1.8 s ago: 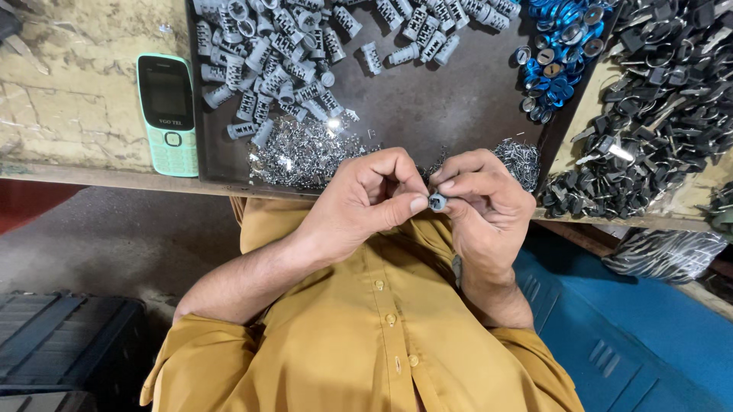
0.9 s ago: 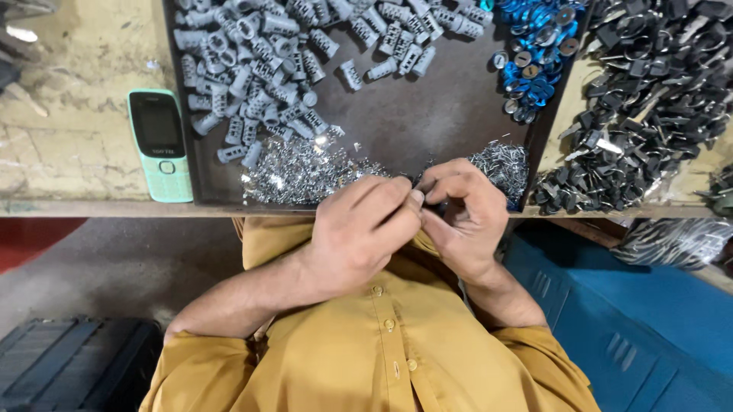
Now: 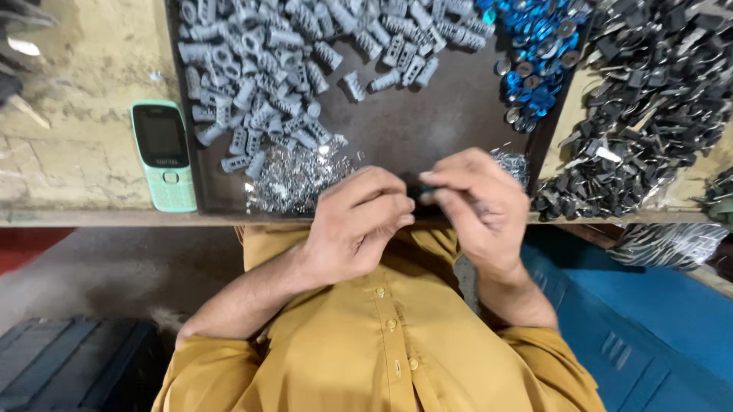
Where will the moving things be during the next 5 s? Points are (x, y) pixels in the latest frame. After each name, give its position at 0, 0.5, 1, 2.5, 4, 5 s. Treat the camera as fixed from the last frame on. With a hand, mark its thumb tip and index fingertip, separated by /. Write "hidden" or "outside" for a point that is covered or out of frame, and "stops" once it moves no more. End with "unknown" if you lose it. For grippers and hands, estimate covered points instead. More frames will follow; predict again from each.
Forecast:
grey lock cylinder: (416, 218) (413, 220) hidden (398, 216) (398, 210) (417, 228)
bunch of black-headed keys: hidden hidden hidden hidden (670, 252) (438, 238)
blue metal lock cap: (425, 189) (422, 219) hidden (406, 216) (406, 211) (423, 229)
left hand: (414, 217)/(405, 208) (417, 225)/(405, 219) (423, 223)/(425, 211) (396, 214)/(409, 203) (405, 213)/(410, 197) (418, 238)/(425, 217)
right hand: (443, 191)/(432, 184) (426, 225)/(426, 209) (416, 244)/(434, 215) (580, 202)/(587, 195) (729, 258)/(708, 235) (439, 226)/(441, 210)

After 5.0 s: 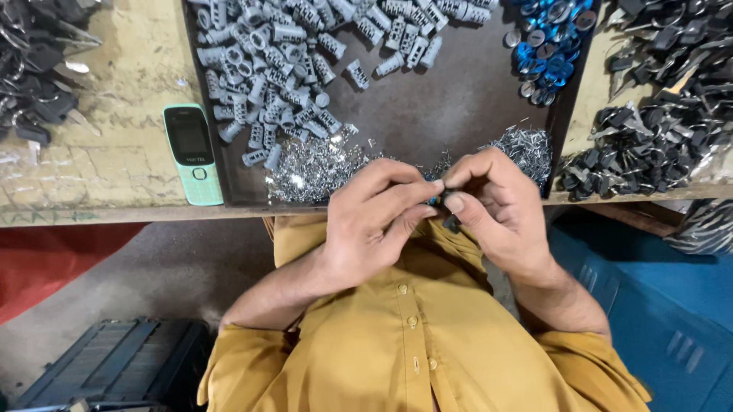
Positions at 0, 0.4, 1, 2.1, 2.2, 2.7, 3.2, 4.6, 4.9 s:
grey lock cylinder: (426, 200) (414, 204) (409, 216) (406, 216) (406, 216) (401, 90) hidden (414, 98) (414, 98)
bunch of black-headed keys: (450, 211) (438, 200) (466, 205) (437, 231) (436, 225) (453, 78) (461, 80) stops
blue metal lock cap: (433, 200) (427, 208) (419, 219) (421, 216) (421, 216) hidden hidden (429, 99) (429, 99)
left hand: (429, 212)/(433, 187) (424, 211)/(426, 189) (401, 208)/(423, 206) (416, 236)/(415, 213) (418, 231)/(411, 198) (302, 175)/(292, 168) (318, 182)/(306, 172) (384, 210)/(375, 207) (402, 209)/(393, 205)
right hand: (451, 199)/(453, 182) (439, 201)/(428, 166) (418, 227)/(421, 196) (430, 242)/(409, 181) (422, 235)/(398, 178) (403, 108)/(395, 84) (368, 146)/(364, 139) (437, 153)/(438, 140) (446, 175)/(449, 171)

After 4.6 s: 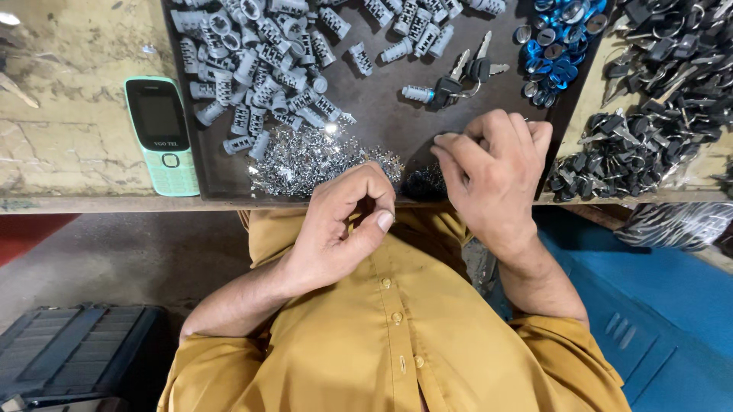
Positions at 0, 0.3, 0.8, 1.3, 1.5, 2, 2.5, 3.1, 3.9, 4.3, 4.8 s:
grey lock cylinder: (361, 59) (361, 59) (361, 59) (361, 59) (361, 59) (361, 59) (361, 59) (361, 59) (361, 59) (361, 59) (417, 194)
left hand: (389, 215)/(379, 213) (407, 215)/(397, 210) (433, 214)/(428, 212) (434, 215)/(426, 211) (434, 210)/(428, 210) (430, 216)/(425, 217) (444, 222)/(440, 223) (441, 197)/(441, 201) (419, 193)/(413, 196) (354, 186)/(349, 190) (382, 207)/(381, 208)
right hand: (439, 154)/(442, 142) (455, 183)/(457, 178) (453, 216)/(455, 207) (449, 212)/(451, 203) (505, 185)/(516, 159) (544, 175)/(555, 173) (506, 222)/(512, 217) (453, 201)/(469, 198) (421, 194)/(442, 177) (343, 54)/(319, 30) (405, 194)/(408, 182)

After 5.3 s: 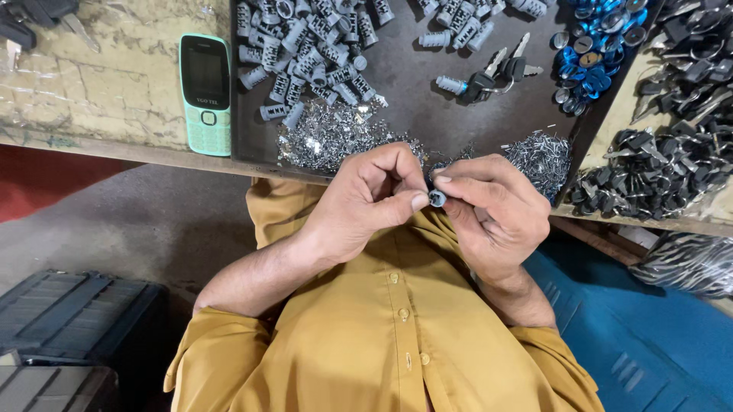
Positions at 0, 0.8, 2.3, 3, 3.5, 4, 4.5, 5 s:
grey lock cylinder: (449, 84) (449, 84) (449, 84) (449, 84) (449, 84) (506, 66) (479, 125) (432, 204)
grey lock cylinder: (436, 198) (437, 194) hidden (420, 179) (405, 149) (405, 142) (401, 139) (419, 157)
bunch of black-headed keys: (496, 78) (496, 78) (496, 78) (496, 78) (493, 81) (507, 106) (522, 135) (462, 185)
blue metal lock cap: (463, 88) (463, 88) (463, 88) (463, 88) (463, 88) (526, 70) (495, 136) (446, 201)
blue metal lock cap: hidden hidden (475, 147) (430, 176) (416, 140) (411, 132) (412, 136) (434, 158)
left hand: (425, 202)/(413, 198) (438, 202)/(441, 196) (426, 169)/(426, 155) (430, 190)/(428, 131) (418, 147)/(413, 128) (413, 143)/(411, 124) (409, 139)/(415, 124) (434, 165)/(438, 144)
right hand: (437, 188)/(447, 179) (432, 190)/(458, 183) (493, 150)/(483, 131) (428, 229)/(441, 174) (494, 102)/(502, 59) (531, 82)/(530, 46) (533, 131)/(535, 113) (470, 178)/(478, 156)

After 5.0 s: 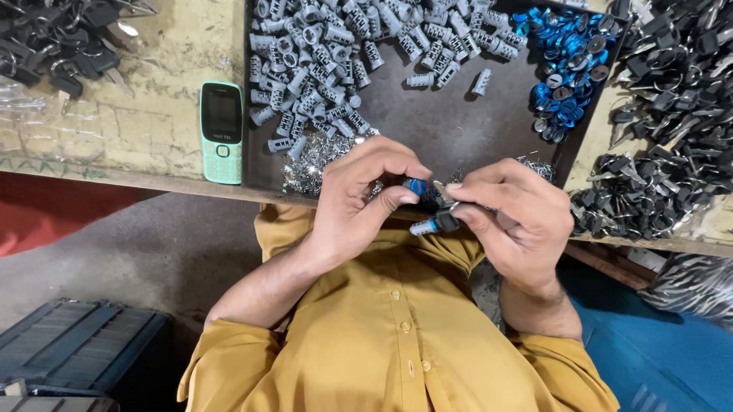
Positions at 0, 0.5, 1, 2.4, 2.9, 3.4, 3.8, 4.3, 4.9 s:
grey lock cylinder: (421, 228) (431, 256) hidden hidden hidden hidden hidden hidden (437, 108)
grey lock cylinder: (409, 185) hidden hidden (406, 210) (402, 207) (435, 171) (461, 142) hidden hidden
bunch of black-headed keys: (450, 211) (450, 228) (453, 193) (452, 228) (457, 220) (465, 178) (471, 149) (478, 116) (478, 116)
blue metal lock cap: (434, 225) (437, 246) hidden hidden hidden hidden hidden hidden (448, 113)
blue metal lock cap: (418, 187) hidden hidden (413, 213) (411, 212) (411, 222) (472, 147) hidden hidden
left hand: (419, 193)/(421, 174) (411, 224)/(436, 202) (412, 197)/(421, 178) (397, 202)/(417, 204) (399, 210)/(411, 207) (391, 222)/(409, 212) (393, 193)/(381, 158) (324, 161)/(317, 155) (357, 189)/(350, 174)
right hand: (450, 203)/(456, 184) (448, 207)/(475, 184) (463, 210)/(476, 192) (398, 216)/(413, 193) (405, 226)/(436, 185) (421, 222)/(407, 170) (445, 151)/(453, 122) (401, 139)/(395, 122) (416, 168)/(416, 160)

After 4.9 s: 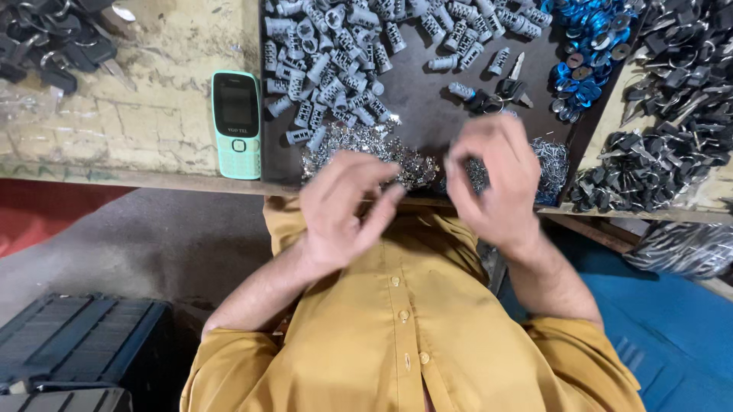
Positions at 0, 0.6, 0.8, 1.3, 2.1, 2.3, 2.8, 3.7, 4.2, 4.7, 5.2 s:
left hand: (399, 182)/(394, 168) (472, 245)/(464, 238) (472, 239)/(471, 236) (440, 208)/(432, 205) (471, 212)/(467, 214) (472, 216)/(468, 216) (470, 212)/(467, 211) (470, 202)/(464, 203) (470, 206)/(464, 207) (476, 213)/(470, 212) (475, 209)/(467, 210)
right hand: (452, 158)/(456, 151) (472, 238)/(483, 239) (480, 233)/(488, 236) (507, 166)/(516, 156) (490, 214)/(496, 208) (484, 215)/(494, 211) (479, 208)/(494, 207) (481, 208)/(489, 196) (487, 209)/(492, 206) (487, 216)/(493, 209) (498, 207)/(508, 190)

